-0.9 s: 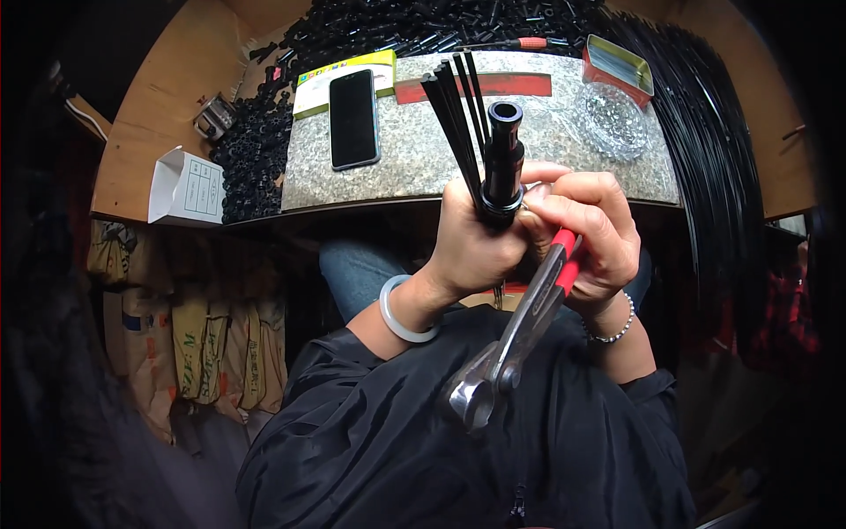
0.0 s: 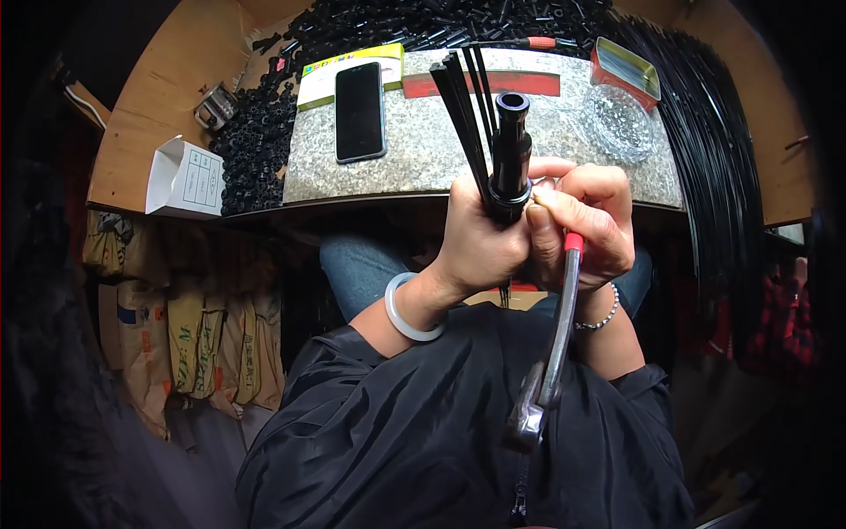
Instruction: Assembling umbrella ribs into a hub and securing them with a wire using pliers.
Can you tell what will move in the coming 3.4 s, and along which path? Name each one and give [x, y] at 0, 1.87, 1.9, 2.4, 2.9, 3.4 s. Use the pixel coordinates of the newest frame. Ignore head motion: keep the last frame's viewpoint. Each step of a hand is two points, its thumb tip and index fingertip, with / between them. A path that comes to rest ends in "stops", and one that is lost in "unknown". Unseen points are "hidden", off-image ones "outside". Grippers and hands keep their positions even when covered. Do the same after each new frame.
black umbrella rib and hub assembly: [506, 198] [459, 175] [458, 177] [353, 166] [438, 280] [530, 260]
red-handled pliers: [558, 331] [560, 212] [560, 211] [563, 165] [570, 165] [570, 165]
left hand: [544, 203]/[565, 174] [511, 161]/[529, 140] [510, 162]/[527, 141] [405, 123]/[428, 87] [339, 226]/[408, 232] [569, 208]/[567, 155]
right hand: [519, 211]/[541, 202] [588, 258]/[589, 269] [591, 255]/[601, 271] [584, 196]/[592, 173] [562, 393]/[554, 274] [501, 256]/[507, 267]

